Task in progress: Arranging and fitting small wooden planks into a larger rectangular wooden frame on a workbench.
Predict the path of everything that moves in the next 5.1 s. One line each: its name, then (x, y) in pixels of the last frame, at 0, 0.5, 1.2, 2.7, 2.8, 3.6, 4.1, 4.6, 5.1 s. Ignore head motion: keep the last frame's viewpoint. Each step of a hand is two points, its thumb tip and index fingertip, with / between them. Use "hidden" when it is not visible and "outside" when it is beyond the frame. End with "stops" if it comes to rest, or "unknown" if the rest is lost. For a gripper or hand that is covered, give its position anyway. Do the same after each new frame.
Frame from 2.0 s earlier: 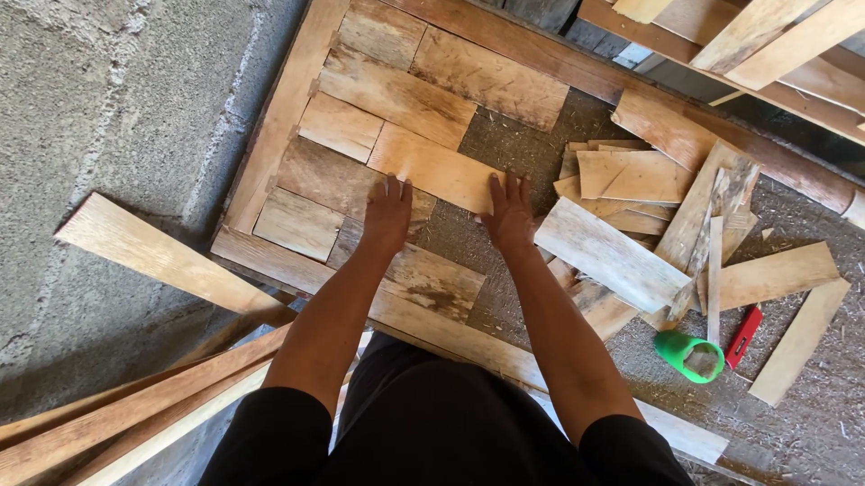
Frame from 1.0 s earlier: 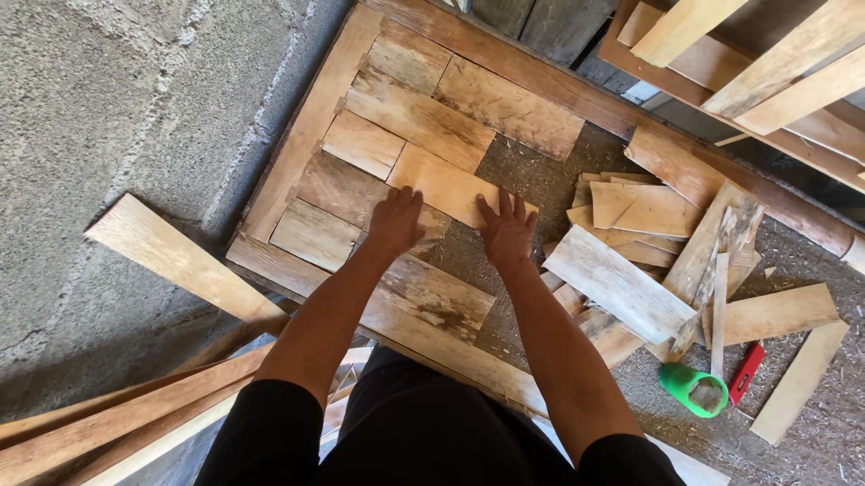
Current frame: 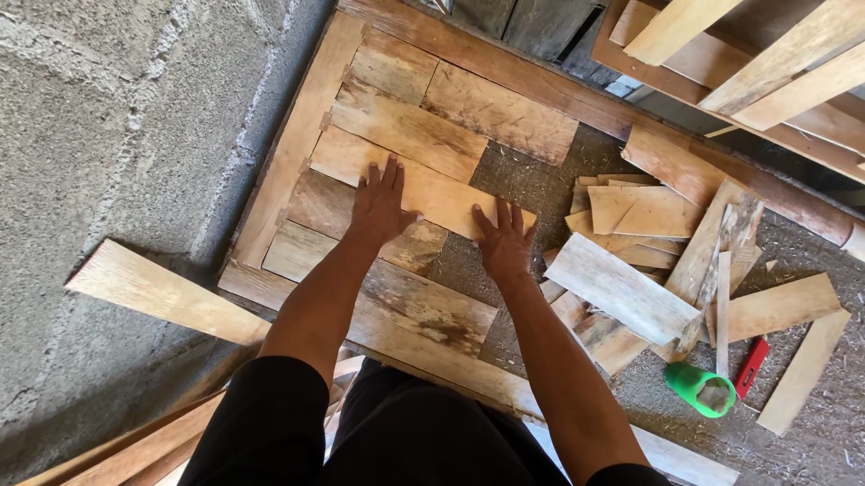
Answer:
light orange wooden plank: (459, 204) (461, 206) (462, 206) (442, 195) stops
left hand: (423, 216)/(400, 161) (423, 212)/(401, 165) (426, 212)/(414, 166) (454, 196)/(436, 151) (454, 196)/(436, 151) (496, 244)/(480, 206) (545, 362)/(549, 353) (553, 372)/(554, 366) (586, 378)/(584, 367)
right hand: (478, 243)/(475, 207) (480, 242)/(478, 207) (488, 261)/(496, 226) (595, 409)/(608, 394) (595, 408)/(608, 394) (628, 401)/(640, 389) (590, 382)/(590, 377) (579, 372)/(581, 369) (600, 398)/(606, 396)

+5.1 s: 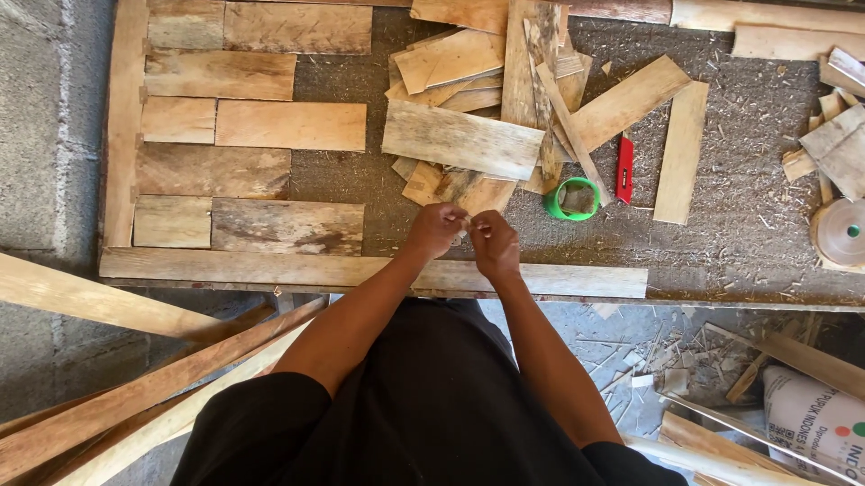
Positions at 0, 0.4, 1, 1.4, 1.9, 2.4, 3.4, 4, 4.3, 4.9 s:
small piece of brown paper tape: (468, 223) (474, 220) (483, 217) (489, 214) (538, 219) (581, 195) (574, 198) (588, 202) stops
left hand: (465, 224)/(464, 217) (433, 195)/(436, 192) (416, 212)/(418, 207) (488, 206)/(486, 213) (534, 221)/(544, 206) (567, 191)/(579, 173) (578, 190)/(552, 178) (585, 198)/(578, 197) (579, 194)/(572, 193) (575, 194)/(572, 190)
right hand: (470, 227)/(475, 224) (485, 230)/(484, 227) (467, 224)/(470, 220) (493, 219)/(495, 216) (540, 224)/(540, 221) (589, 201)/(598, 195) (588, 203)/(607, 195) (599, 205)/(619, 195) (597, 201)/(618, 192) (590, 198)/(593, 195)

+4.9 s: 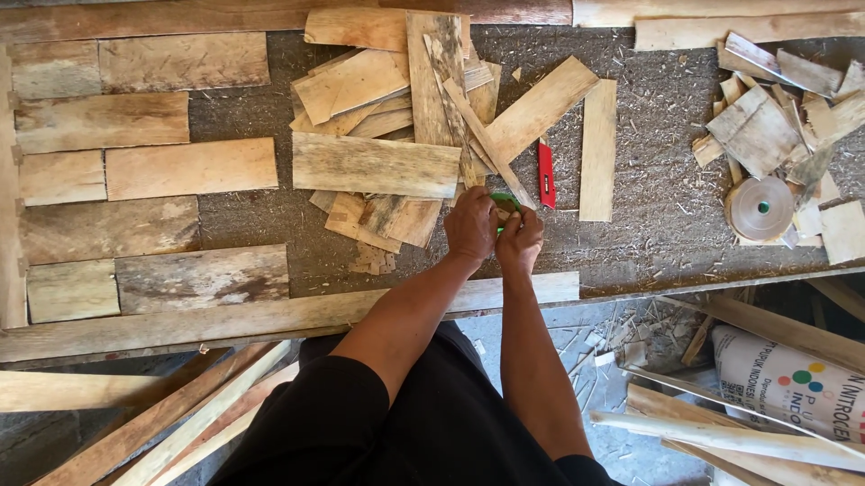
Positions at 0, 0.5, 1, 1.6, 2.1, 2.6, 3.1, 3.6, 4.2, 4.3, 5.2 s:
small piece of brown paper tape: (504, 217) (504, 217) (423, 204) (227, 246) (98, 294) (71, 289) (69, 296) (75, 299) (63, 303) stops
left hand: (494, 213)/(492, 210) (494, 212)/(492, 212) (418, 203)/(418, 202) (209, 289)/(205, 289) (145, 317)/(84, 325) (142, 309)/(84, 306) (135, 311)/(75, 307) (136, 312)/(84, 306) stops
right hand: (514, 212)/(517, 207) (526, 209)/(523, 206) (434, 202)/(438, 201) (223, 245)/(231, 243) (97, 288)/(101, 283) (64, 279)/(68, 274) (75, 279)/(80, 276) (80, 279)/(84, 275) (61, 293)/(65, 277) (62, 290)/(67, 275) (51, 282)/(57, 272)

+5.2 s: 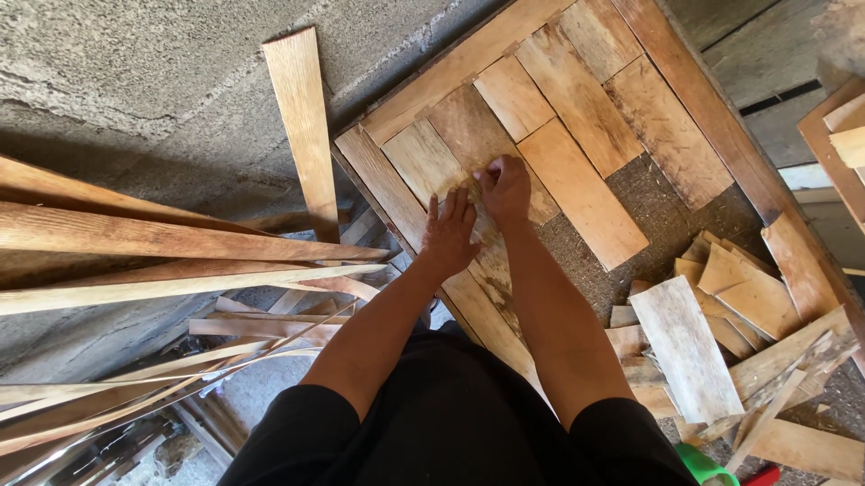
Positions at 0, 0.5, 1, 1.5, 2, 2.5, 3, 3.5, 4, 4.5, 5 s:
small piece of brown paper tape: hidden hidden hidden hidden hidden hidden hidden hidden hidden (632, 454) outside
left hand: (482, 248)/(470, 201) (485, 247)/(471, 202) (483, 251)/(473, 204) (485, 252)/(472, 206) (488, 251)/(472, 204) (485, 252)/(475, 208) (489, 241)/(482, 206) (547, 328)/(552, 292) (567, 404)/(585, 373) (617, 457)/(622, 438) outside
right hand: (480, 170)/(493, 172) (470, 175)/(495, 169) (478, 174)/(497, 171) (481, 176)/(499, 173) (480, 175)/(496, 172) (528, 226)/(528, 226) (652, 480)/(656, 473) outside/(639, 485) (597, 437)/(605, 426) (632, 464)/(633, 454) outside

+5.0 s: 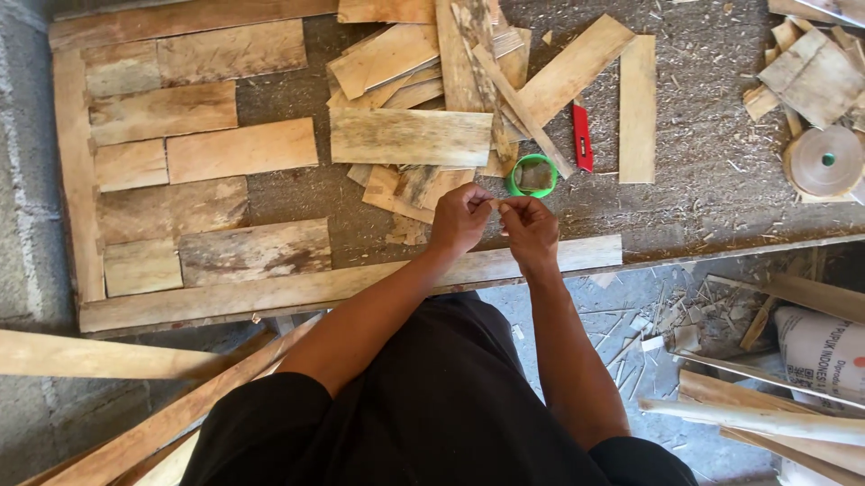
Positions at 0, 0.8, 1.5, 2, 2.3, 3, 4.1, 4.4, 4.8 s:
small piece of brown paper tape: (496, 203) (530, 182) (544, 181) (542, 185) (533, 185) (535, 183) (284, 197) (198, 199) (133, 201)
left hand: (493, 201)/(491, 200) (533, 180)/(504, 180) (527, 167)/(515, 165) (529, 186)/(523, 188) (530, 185)/(522, 191) (525, 187)/(520, 187) (282, 202)/(282, 207) (198, 237)/(195, 241) (188, 230)/(154, 219)
right hand: (503, 206)/(503, 203) (540, 183)/(561, 170) (555, 180)/(574, 167) (548, 184)/(563, 169) (540, 182)/(560, 169) (551, 176)/(550, 176) (295, 186)/(297, 188) (201, 187)/(209, 187) (128, 191)/(135, 187)

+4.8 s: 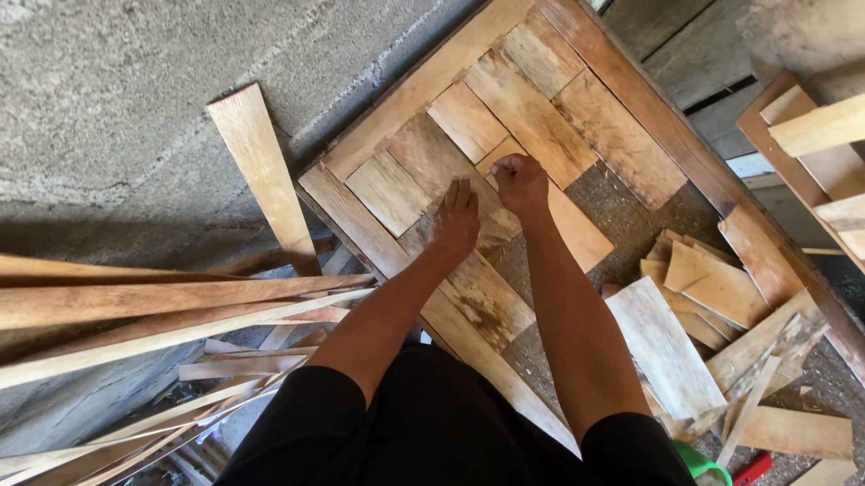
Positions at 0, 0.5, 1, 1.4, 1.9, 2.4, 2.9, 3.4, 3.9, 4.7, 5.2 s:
small piece of brown paper tape: (488, 175) (465, 165) (467, 164) (470, 160) (471, 157) (471, 159) (473, 159) (472, 157) (468, 166) hidden hidden
left hand: (477, 222)/(470, 189) (478, 211)/(464, 182) (477, 209)/(471, 184) (475, 209)/(468, 181) (475, 209)/(470, 176) (475, 210)/(467, 183) (479, 211)/(470, 180) (480, 211)/(469, 179) (476, 216)/(470, 182) (505, 246)/(499, 213) (569, 376)/(580, 354)
right hand: (493, 166)/(498, 166) (476, 157)/(482, 158) (477, 156)/(481, 158) (483, 151)/(488, 152) (472, 153)/(489, 155) (475, 151)/(491, 154) (477, 151)/(491, 156) (484, 144)/(508, 110) (501, 152)/(514, 120) (609, 456)/(609, 451) (584, 436)/(590, 431)

